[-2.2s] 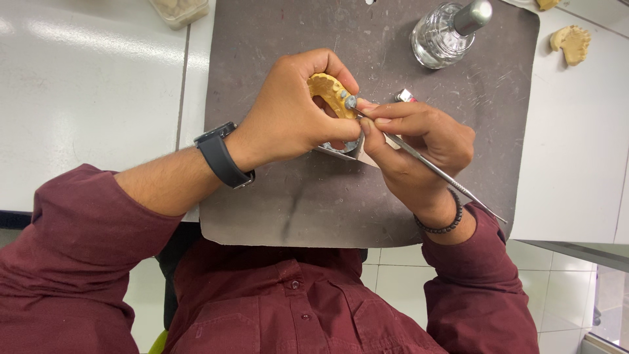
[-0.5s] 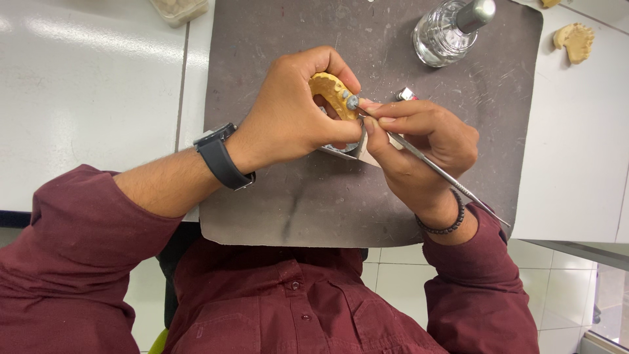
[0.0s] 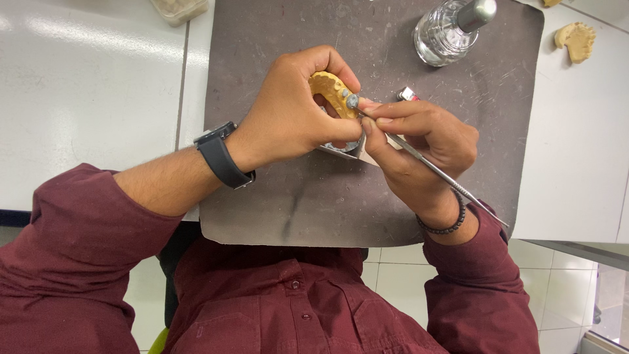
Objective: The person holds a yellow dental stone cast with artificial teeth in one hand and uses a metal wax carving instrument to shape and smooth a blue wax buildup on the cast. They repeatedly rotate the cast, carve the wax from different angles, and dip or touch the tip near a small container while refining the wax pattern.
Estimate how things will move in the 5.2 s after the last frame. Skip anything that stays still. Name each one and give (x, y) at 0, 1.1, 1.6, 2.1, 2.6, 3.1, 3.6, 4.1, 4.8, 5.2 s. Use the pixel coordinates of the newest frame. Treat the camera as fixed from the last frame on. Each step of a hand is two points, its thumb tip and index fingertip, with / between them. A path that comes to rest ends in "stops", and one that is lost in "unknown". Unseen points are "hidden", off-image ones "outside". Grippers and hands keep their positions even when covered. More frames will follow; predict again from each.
yellow dental cast with blue wax: (332, 89) (334, 90) (336, 94) (336, 95) (335, 94) (336, 94) (335, 93) (346, 90) (343, 94) (344, 107)
metal wax carving instrument: (431, 165) (435, 167) (435, 173) (437, 171) (436, 169) (437, 169) (436, 171) (460, 140) (450, 143) (444, 144)
left hand: (359, 126)/(350, 91) (362, 122)/(350, 90) (367, 122)/(354, 93) (364, 122)/(352, 94) (365, 123)/(352, 92) (368, 124)/(355, 93) (363, 124)/(352, 92) (340, 73)/(358, 50) (341, 74)/(357, 79) (342, 76)/(342, 99)
right hand: (366, 119)/(387, 125) (373, 116)/(396, 122) (376, 122)/(400, 128) (376, 122)/(397, 127) (374, 123)/(395, 127) (376, 122)/(399, 123) (370, 127)/(390, 130) (415, 86)/(430, 84) (394, 105)/(402, 100) (367, 121)/(399, 112)

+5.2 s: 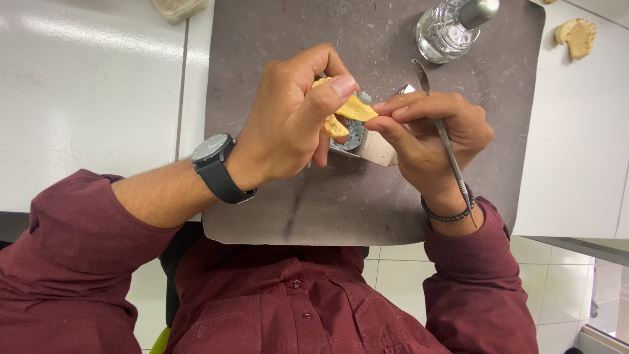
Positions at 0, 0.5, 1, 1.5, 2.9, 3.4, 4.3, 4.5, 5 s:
yellow dental cast with blue wax: (346, 107) (341, 109) (337, 111) (377, 101) (335, 135) (331, 125) (379, 120) (388, 118) (367, 107)
metal wax carving instrument: (447, 145) (443, 146) (433, 149) (472, 125) (440, 147) (425, 157) (457, 165) (514, 175) (508, 287)
left hand: (345, 77)/(344, 100) (345, 87)/(343, 101) (340, 99)/(339, 103) (367, 96)/(391, 62) (340, 98)/(394, 86) (339, 77)/(382, 99) (361, 101)/(389, 64) (378, 129)/(388, 70) (368, 135)/(370, 69)
right hand: (369, 122)/(401, 112) (367, 126)/(396, 115) (356, 133)/(392, 113) (412, 88)/(437, 81) (369, 136)/(395, 113) (365, 129)/(389, 119) (440, 101)/(448, 91) (513, 114)/(474, 86) (461, 337)/(456, 267)

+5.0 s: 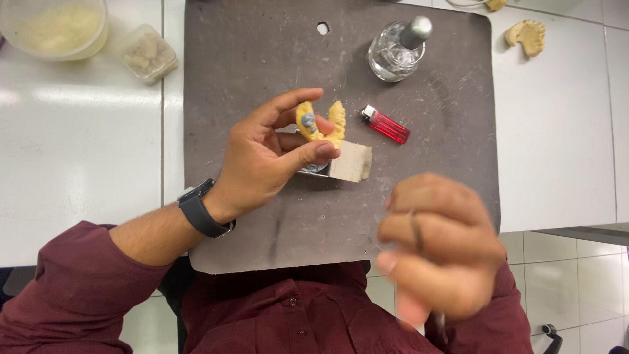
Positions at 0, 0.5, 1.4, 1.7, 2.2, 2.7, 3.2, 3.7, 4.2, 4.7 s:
yellow dental cast with blue wax: (319, 124) (305, 117) (317, 117) (319, 124) stops
metal wax carving instrument: (428, 265) outside (388, 158) (392, 162) (392, 170) stops
left hand: (324, 149)/(318, 91) (311, 136)/(301, 82) (315, 135)/(314, 92) (313, 138)/(317, 89) (313, 142)/(317, 93) stops
right hand: (385, 316)/(388, 255) (407, 332)/(429, 328) (336, 125)/(346, 115) (341, 127)/(358, 128) (338, 133)/(357, 136) stops

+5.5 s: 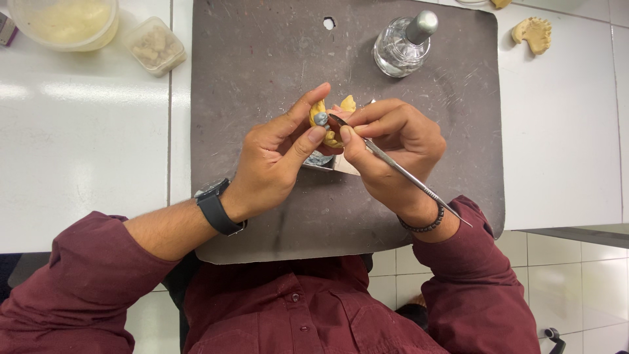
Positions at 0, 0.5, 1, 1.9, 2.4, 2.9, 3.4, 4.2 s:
yellow dental cast with blue wax: (326, 121) (326, 122) (326, 122) (287, 145) (311, 126) (324, 124) (318, 114) (321, 120)
metal wax carving instrument: (398, 168) (396, 171) (396, 171) (414, 155) (404, 155) (390, 172) (380, 175) (373, 181)
left hand: (318, 135)/(324, 88) (317, 134)/(325, 88) (317, 134)/(324, 89) (284, 115)/(321, 115) (291, 103)/(321, 89) (318, 132)/(322, 97) (326, 143)/(315, 81) (326, 145)/(328, 95)
right hand: (343, 130)/(360, 131) (342, 131)/(357, 133) (344, 133)/(359, 134) (373, 112)/(388, 114) (354, 115)/(368, 114) (340, 127)/(356, 132) (336, 132)/(351, 135) (327, 139)/(345, 144)

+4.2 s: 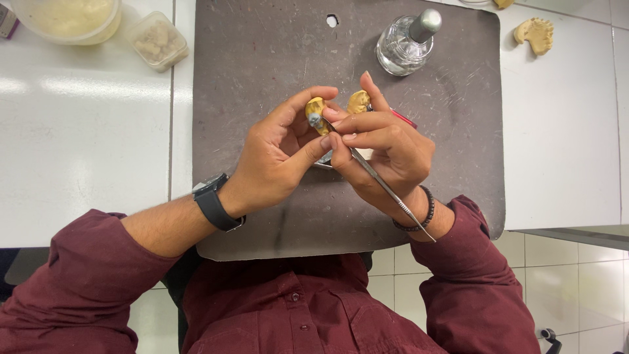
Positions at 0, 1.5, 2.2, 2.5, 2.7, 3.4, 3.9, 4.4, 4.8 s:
yellow dental cast with blue wax: (324, 116) (325, 113) (321, 113) (321, 112) (322, 114) (316, 104) (316, 82) (321, 80) (321, 82)
metal wax carving instrument: (377, 179) (383, 172) (390, 165) (388, 164) (387, 164) (382, 153) (371, 143) stops
left hand: (329, 142)/(332, 91) (329, 137)/(329, 80) (328, 135)/(323, 73) (327, 136)/(323, 73) (328, 135)/(322, 73) (323, 124)/(317, 64) (326, 111)/(316, 51) (328, 110)/(317, 42) (329, 111)/(317, 43)
right hand: (331, 135)/(349, 141) (339, 127)/(351, 133) (342, 123)/(356, 124) (339, 123)/(355, 124) (338, 126)/(353, 127) (336, 117)/(350, 116) (326, 103)/(337, 102) (331, 93)/(341, 99) (332, 94)/(341, 100)

